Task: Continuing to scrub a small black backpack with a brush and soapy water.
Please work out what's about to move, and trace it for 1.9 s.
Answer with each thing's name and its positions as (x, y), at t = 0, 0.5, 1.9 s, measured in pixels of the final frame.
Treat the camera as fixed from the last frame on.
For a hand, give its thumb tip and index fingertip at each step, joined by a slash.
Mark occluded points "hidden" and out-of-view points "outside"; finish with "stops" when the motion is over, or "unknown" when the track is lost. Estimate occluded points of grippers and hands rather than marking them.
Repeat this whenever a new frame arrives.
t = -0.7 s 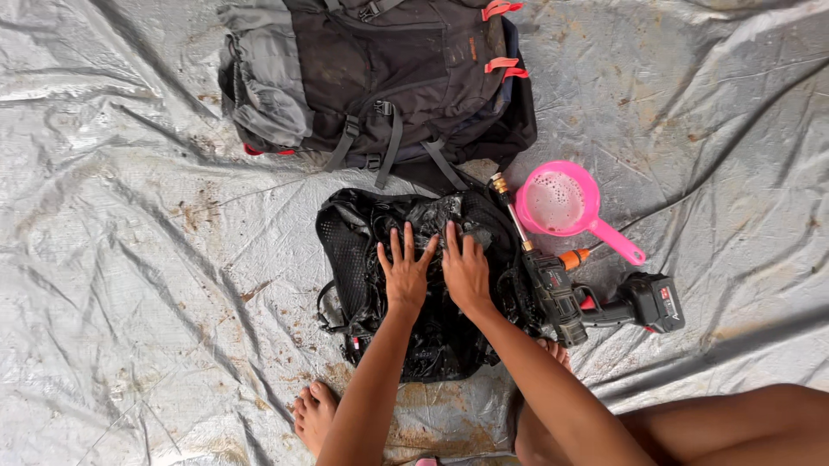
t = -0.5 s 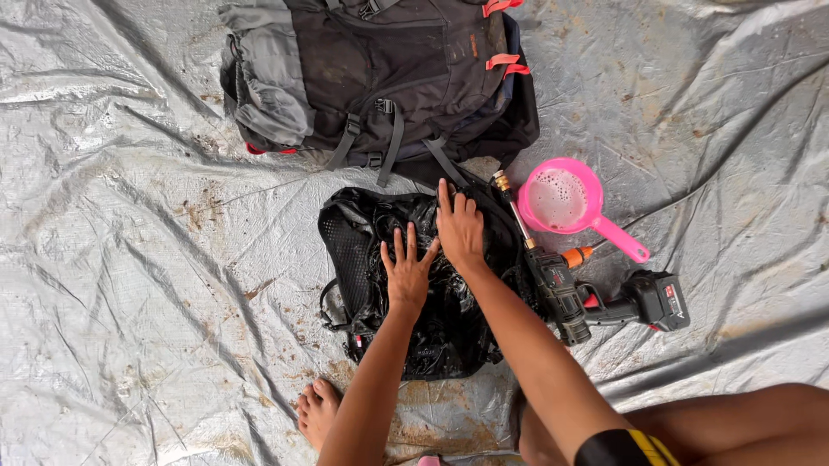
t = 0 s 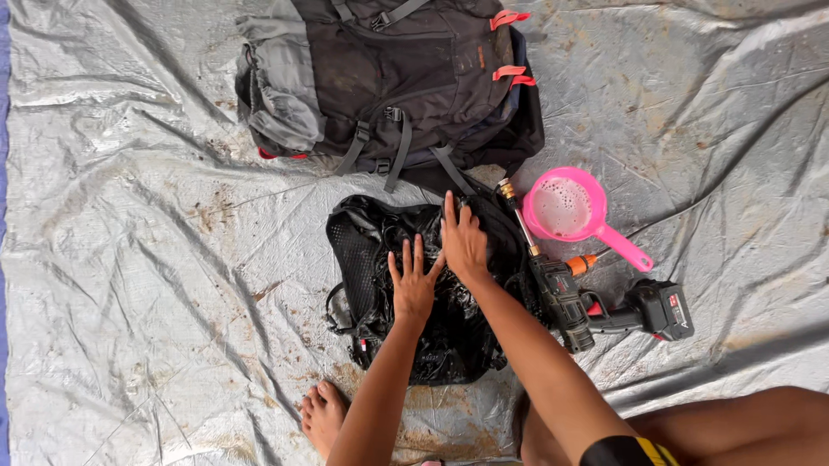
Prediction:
small scrubbing brush: (462, 223) (464, 226) (463, 249)
right hand: (443, 219)/(449, 192) (444, 220)/(449, 194) (436, 255)/(433, 230)

